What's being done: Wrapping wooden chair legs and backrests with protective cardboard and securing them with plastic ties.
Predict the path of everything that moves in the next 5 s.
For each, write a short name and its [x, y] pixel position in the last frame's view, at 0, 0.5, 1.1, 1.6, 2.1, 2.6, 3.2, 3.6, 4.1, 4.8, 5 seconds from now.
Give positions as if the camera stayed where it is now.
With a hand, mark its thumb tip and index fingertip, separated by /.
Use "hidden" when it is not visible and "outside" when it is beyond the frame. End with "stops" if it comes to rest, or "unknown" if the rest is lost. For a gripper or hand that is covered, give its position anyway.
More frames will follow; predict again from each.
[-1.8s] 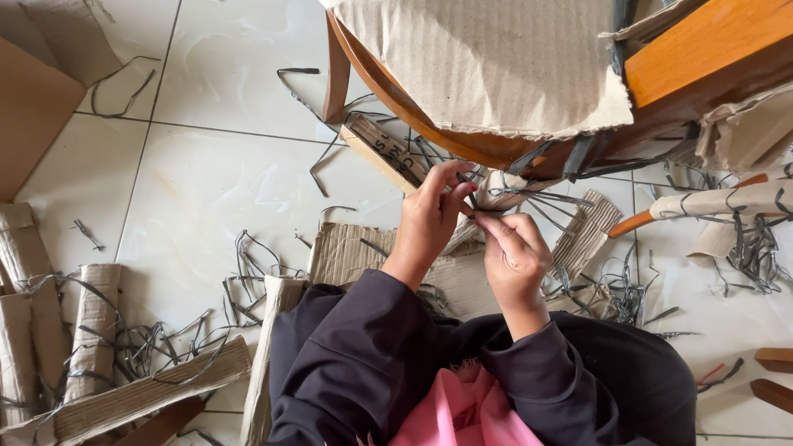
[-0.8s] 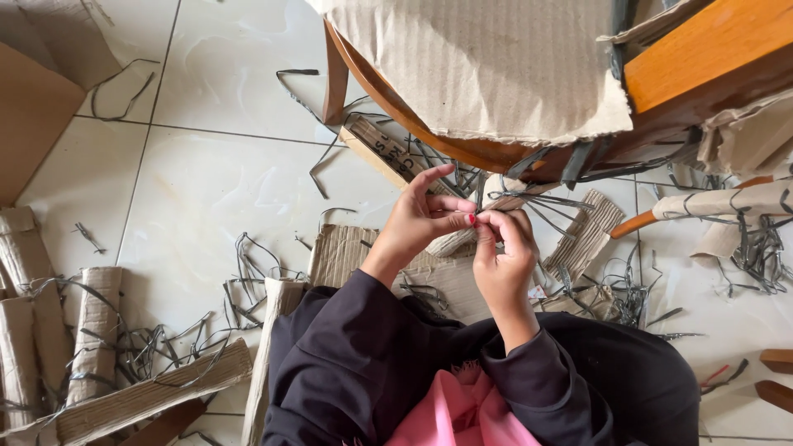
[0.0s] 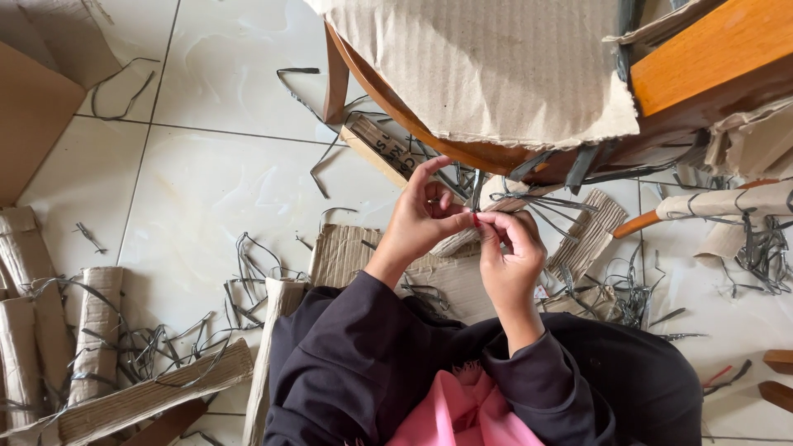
dark grey plastic tie: [476, 208] [476, 208] [474, 209] [476, 213] [476, 211] [529, 252] [533, 303] [548, 304] [544, 302] [536, 322] [515, 316]
left hand: [470, 216]/[445, 158] [469, 214]/[449, 160] [464, 215]/[461, 170] [464, 226]/[468, 191] [463, 214]/[459, 188] [443, 223]/[430, 195] [424, 301]/[414, 280] [434, 327]/[434, 319] [429, 317]/[435, 295] [519, 345]/[534, 342] [518, 350]/[531, 347]
right hand: [478, 215]/[479, 217] [478, 216]/[481, 217] [478, 218]/[477, 221] [479, 221]/[479, 223] [485, 217]/[487, 221] [524, 259]/[530, 246] [540, 315]/[537, 308] [553, 319]/[548, 309] [549, 312]/[542, 303] [538, 332]/[515, 296] [523, 326]/[500, 309]

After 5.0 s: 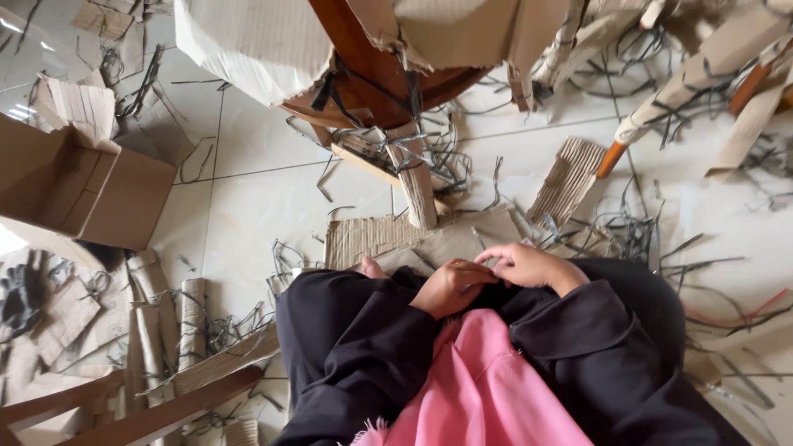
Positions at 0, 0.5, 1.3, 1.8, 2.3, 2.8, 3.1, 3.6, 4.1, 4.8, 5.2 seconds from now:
dark grey plastic tie: [492, 264] [474, 262] [507, 201] [466, 190] [425, 187] [415, 194] [415, 211] [401, 215] [388, 209] [396, 213] [409, 212]
left hand: [483, 286]/[493, 281] [459, 267]/[471, 262] [413, 202]/[416, 188] [415, 188]/[429, 193] [395, 184]/[405, 176] [392, 187]/[398, 189] [417, 226]/[420, 217] [391, 223]/[393, 220] [386, 224]/[395, 211] [388, 214]/[387, 210] [401, 228]/[400, 220]
right hand: [497, 271]/[480, 261] [479, 269]/[475, 271] [508, 212]/[511, 211] [472, 183]/[469, 193] [445, 189]/[448, 196] [444, 194]/[442, 197] [430, 210]/[428, 207] [417, 211]/[415, 211] [381, 223]/[379, 220] [409, 218]/[405, 216] [428, 212]/[420, 211]

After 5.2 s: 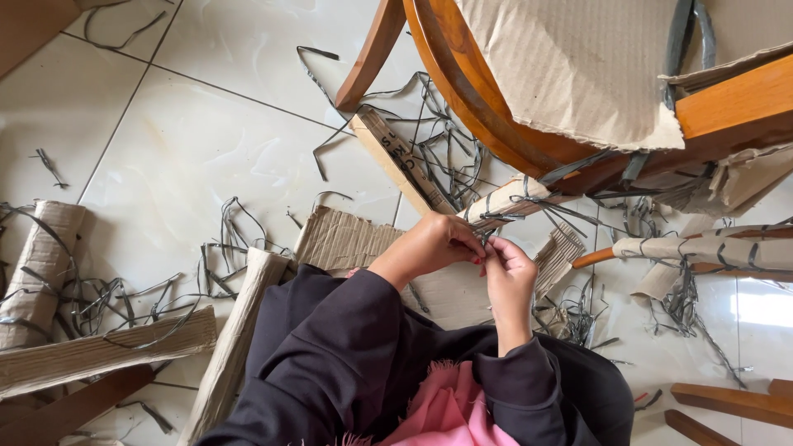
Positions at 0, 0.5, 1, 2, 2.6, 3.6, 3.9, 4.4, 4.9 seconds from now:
left hand: [480, 263]/[483, 255] [470, 267]/[470, 257] [471, 268]/[470, 258] [467, 267]/[462, 260] [465, 265]/[458, 259] [459, 238]/[455, 247] [461, 232]/[452, 249] [456, 234]/[450, 249] [462, 238]/[457, 240]
right hand: [490, 247]/[483, 243] [476, 244]/[475, 250] [490, 241]/[476, 253] [487, 247]/[473, 255] [485, 247]/[472, 260] [484, 244]/[472, 245] [510, 249]/[494, 254] [480, 241]/[478, 242] [484, 241]/[477, 249]

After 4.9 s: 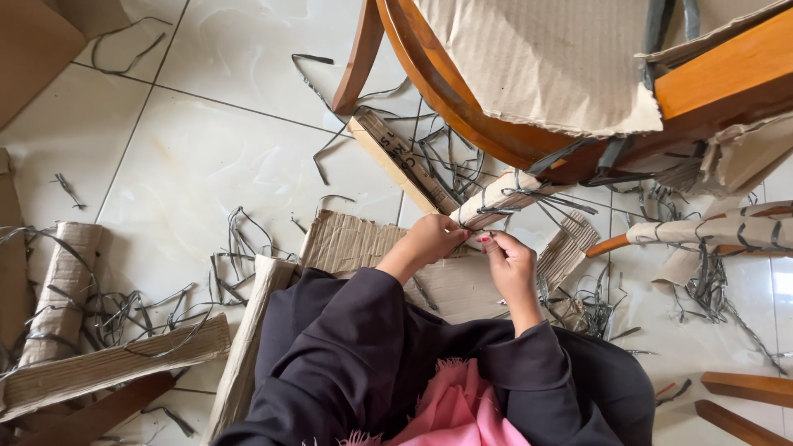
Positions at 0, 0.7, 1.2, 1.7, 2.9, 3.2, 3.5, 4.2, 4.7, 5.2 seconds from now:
dark grey plastic tie: [472, 230] [467, 246] stops
left hand: [463, 235]/[460, 237] [467, 240]/[465, 235] [475, 245]/[471, 237] [472, 249]/[469, 238] [472, 245]/[469, 242] [471, 240]/[466, 243] [468, 241]/[462, 245] [467, 246]/[462, 248] stops
right hand: [483, 236]/[477, 245] [460, 249]/[450, 257] [449, 255]/[445, 260] [482, 248]/[480, 240] [471, 247]/[469, 249] [467, 248]/[467, 250] [467, 251]/[468, 251] [464, 253]/[463, 252] [480, 248]/[474, 244] [485, 244]/[475, 246]

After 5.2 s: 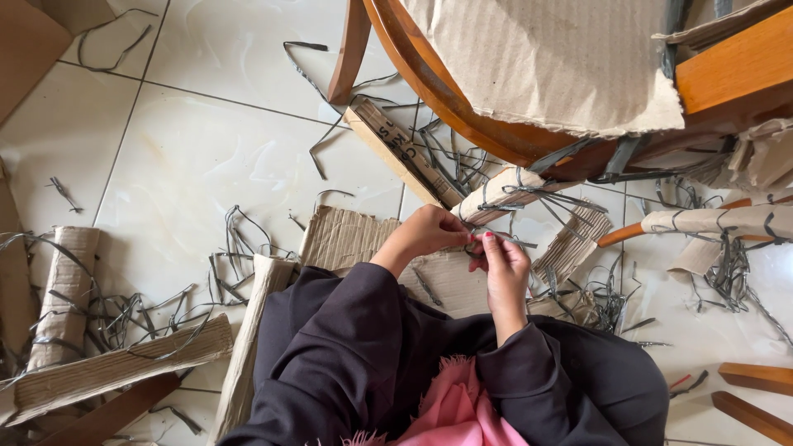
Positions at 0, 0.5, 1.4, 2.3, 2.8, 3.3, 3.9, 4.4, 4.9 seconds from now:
right hand: [489, 234]/[478, 237] [508, 225]/[481, 237] [467, 241]/[470, 242] stops

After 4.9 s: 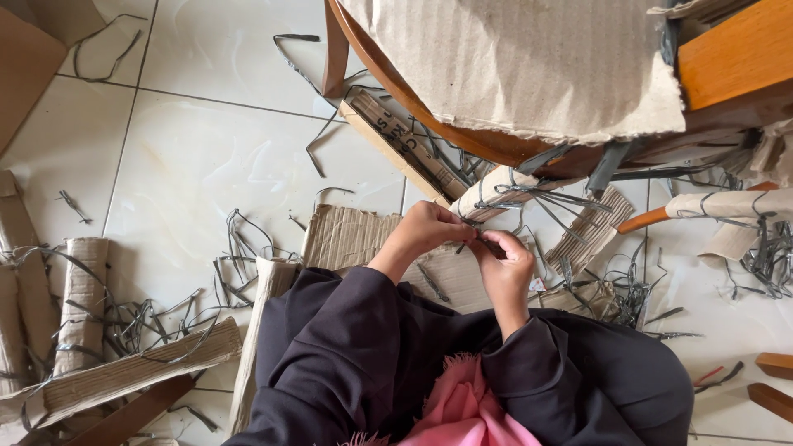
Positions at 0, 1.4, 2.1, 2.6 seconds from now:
left hand: [474, 233]/[467, 233] [469, 234]/[469, 231] [438, 212]/[433, 197] [410, 251]/[412, 239]
right hand: [470, 239]/[475, 237] [478, 231]/[486, 225] [519, 224]/[536, 211] [564, 302]/[563, 293]

